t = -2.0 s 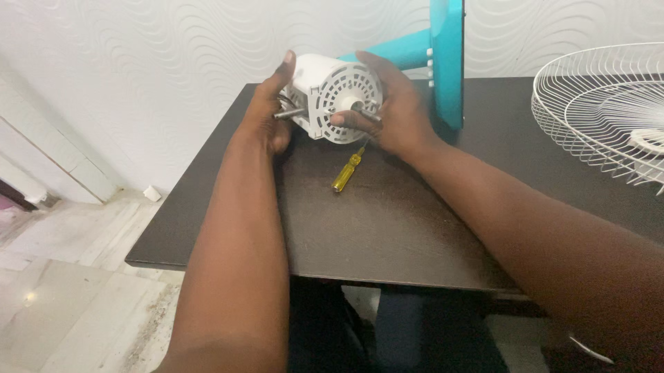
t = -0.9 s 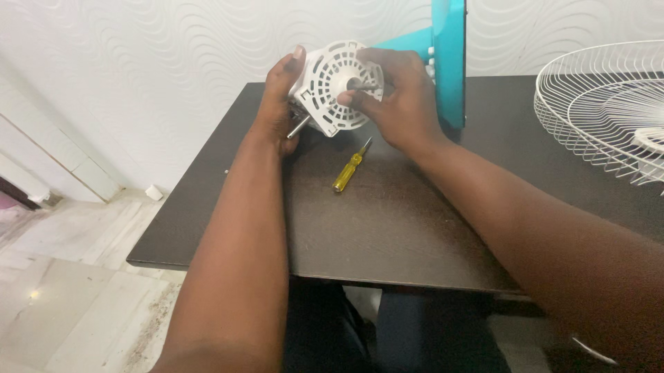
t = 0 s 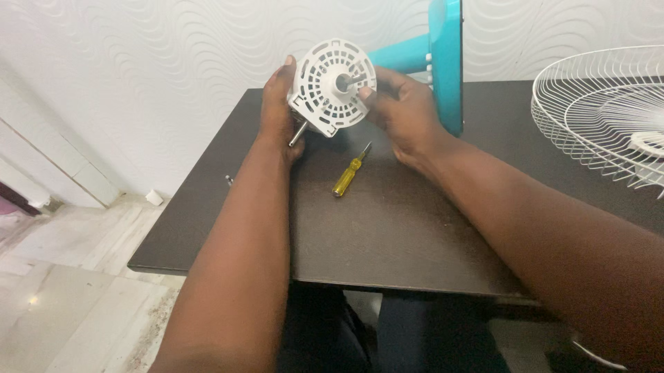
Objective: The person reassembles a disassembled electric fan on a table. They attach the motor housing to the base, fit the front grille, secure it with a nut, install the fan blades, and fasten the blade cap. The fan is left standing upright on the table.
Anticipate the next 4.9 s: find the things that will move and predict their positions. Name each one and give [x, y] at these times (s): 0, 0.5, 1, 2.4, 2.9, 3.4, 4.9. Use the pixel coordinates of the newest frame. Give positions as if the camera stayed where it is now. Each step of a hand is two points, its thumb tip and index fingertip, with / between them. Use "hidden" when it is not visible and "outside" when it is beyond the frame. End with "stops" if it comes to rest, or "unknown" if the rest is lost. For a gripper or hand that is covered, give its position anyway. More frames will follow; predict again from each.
white fan motor housing: [331, 89] [333, 88] [336, 91] [332, 72] [345, 74] [325, 79] [305, 83]
left hand: [290, 60]/[308, 67] [292, 60]/[314, 65] [298, 58]/[309, 62] [294, 54]/[318, 60] [314, 65]/[325, 93] [293, 60]/[305, 67] [281, 75]/[276, 75]
right hand: [361, 94]/[358, 75] [364, 86]/[365, 78] [373, 89]/[365, 83] [329, 124]/[365, 58] [345, 123]/[398, 40] [355, 105]/[366, 50] [385, 78]/[393, 57]

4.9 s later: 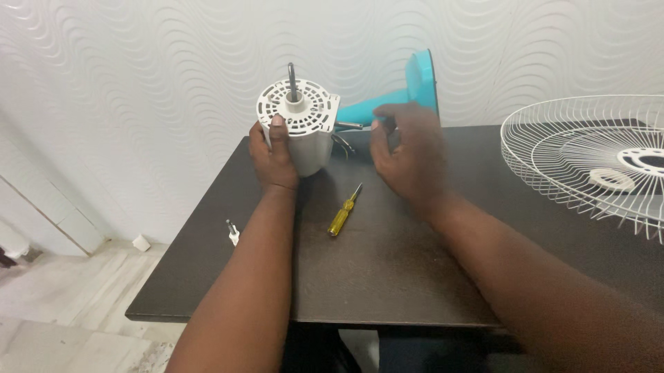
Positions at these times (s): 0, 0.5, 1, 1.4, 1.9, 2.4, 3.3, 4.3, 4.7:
white fan motor housing: [300, 126] [281, 122] [261, 122] [262, 121] [259, 120] [263, 121] [287, 133] [291, 131] [298, 137]
teal fan base with stand: [412, 93] [419, 98] [459, 95] [463, 97] [463, 96] [457, 97] [454, 92] [455, 102] [458, 103]
left hand: [278, 120]/[271, 118] [265, 121]/[241, 122] [240, 123]/[222, 130] [238, 120]/[223, 129] [236, 121]/[222, 130] [245, 120]/[229, 128] [254, 113]/[251, 108] [272, 90]/[260, 79] [273, 100]/[270, 107]
right hand: [375, 126]/[381, 108] [420, 118]/[455, 85] [479, 96]/[513, 79] [489, 98]/[519, 80] [491, 96]/[524, 80] [482, 95]/[511, 82] [478, 93]/[512, 71] [493, 95]/[535, 76] [504, 102]/[542, 80]

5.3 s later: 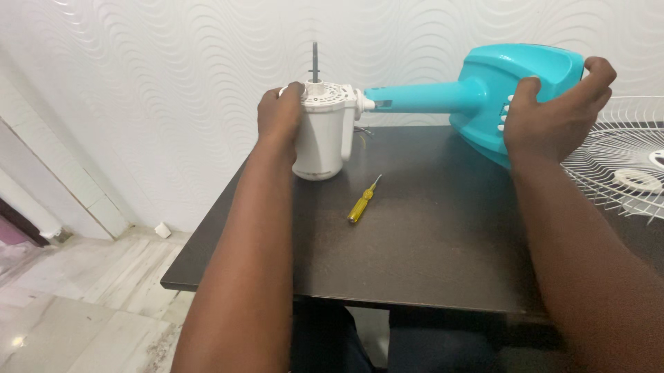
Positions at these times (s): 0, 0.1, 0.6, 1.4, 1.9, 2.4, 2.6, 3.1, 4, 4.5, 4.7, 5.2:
teal fan base with stand: [491, 98] [491, 98] [500, 99] [517, 99] stops
white wire fan grille: [638, 160] [638, 160] [638, 160] [638, 160] [638, 160] [638, 160] outside outside hidden hidden outside outside
left hand: [299, 86]/[290, 90] [297, 86]/[287, 93] [345, 69]/[324, 35] [500, 159]/[510, 129] [495, 164]/[501, 136] [515, 175]/[528, 153] [523, 174]/[533, 153] [643, 152]/[616, 183] outside [660, 72]/[609, 79] [587, 54]/[546, 61] [383, 77]/[359, 90]
right hand: [537, 93]/[589, 67] [538, 90]/[591, 65] [589, 68]/[612, 72] [594, 129]/[607, 130] [601, 203]/[638, 194] [612, 202]/outside [623, 216]/outside outside outside outside [640, 102]/[654, 96] [435, 89]/[443, 83]

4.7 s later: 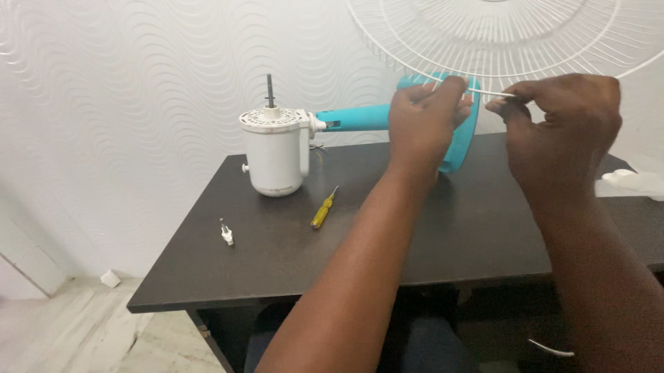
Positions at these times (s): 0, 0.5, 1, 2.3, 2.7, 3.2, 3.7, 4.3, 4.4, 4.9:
white wire fan grille: [493, 21] [304, 37] [257, 77] [266, 110] [264, 107] [263, 110] [264, 110] [258, 106] [256, 104] [261, 98]
left hand: [461, 79]/[442, 85] [315, 104]/[300, 115] [273, 114]/[258, 137] [136, 140]/[175, 143] [137, 100]/[168, 94] [149, 109]/[181, 99] [109, 130]/[168, 116] [120, 120]/[157, 97] [118, 122]/[158, 97] [118, 121]/[171, 92]
right hand: [505, 111]/[512, 106] [359, 110]/[364, 105] [317, 131]/[329, 111] [392, 104]/[381, 102] [386, 111]/[396, 85] [386, 106]/[371, 113] [389, 105]/[362, 106] [385, 105]/[359, 106] [385, 104]/[356, 105] [393, 100]/[367, 96]

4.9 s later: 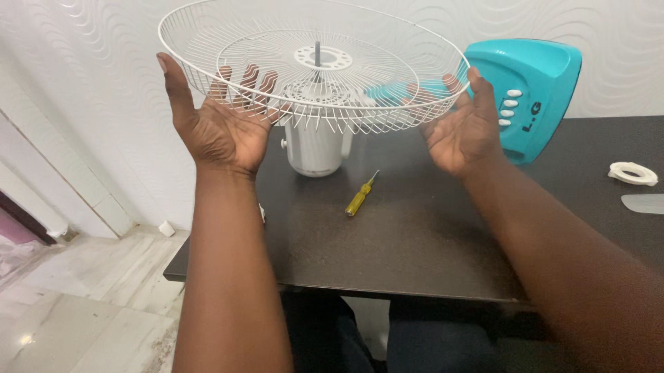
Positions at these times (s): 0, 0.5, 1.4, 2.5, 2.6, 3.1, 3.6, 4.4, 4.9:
white wire fan grille: [319, 60] [315, 51] [315, 64] [314, 85] stops
left hand: [166, 79]/[223, 51] [161, 77]/[221, 34] [308, 100]/[300, 89] [305, 127]/[304, 102] [309, 126]/[299, 99] [335, 119]/[282, 99] [333, 126]/[281, 109] [337, 124]/[274, 107] [334, 124]/[264, 109]
right hand: [477, 69]/[439, 64] [471, 74]/[429, 75] [486, 68]/[439, 70] [473, 53]/[424, 52] [471, 58]/[430, 55] [457, 73]/[426, 55] [465, 73]/[444, 58] [466, 74]/[449, 59] [466, 76]/[443, 56]

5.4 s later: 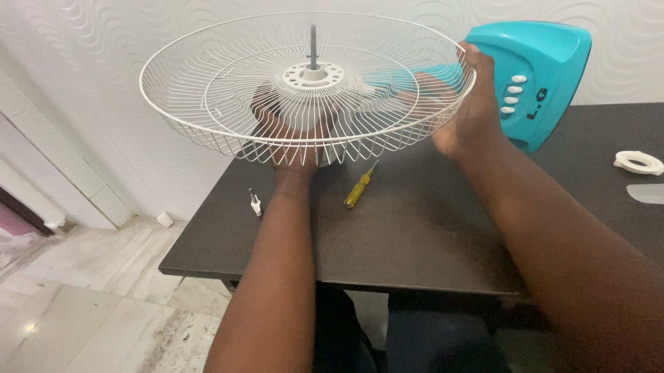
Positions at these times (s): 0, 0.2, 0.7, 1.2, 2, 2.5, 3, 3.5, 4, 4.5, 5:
yellow screwdriver: [360, 188] [360, 188] [360, 188] [360, 188] [360, 188] [360, 188] [398, 192] [437, 196] [477, 201] [491, 195] [490, 196]
white plastic ring nut: [638, 163] [638, 163] [638, 163] [638, 163] [638, 163] [638, 163] [638, 163] [638, 163] [638, 163] [661, 166] hidden
left hand: [329, 117]/[264, 109] [330, 115]/[266, 106] [327, 118]/[270, 100] [327, 115]/[260, 100] [328, 115]/[274, 98] [332, 119]/[288, 109] [381, 168]/[367, 172] [454, 184]/[449, 177] [517, 186]/[502, 177] [524, 172]/[499, 174] [516, 172]/[496, 172]
right hand: [474, 50]/[450, 46] [476, 49]/[444, 42] [470, 51]/[439, 50] [470, 57]/[440, 57] [487, 65]/[471, 55] [474, 87]/[441, 108] [422, 132]/[420, 145] [467, 170]/[463, 177] [542, 168]/[555, 175] [574, 163]/[587, 164] [545, 175]/[545, 166]

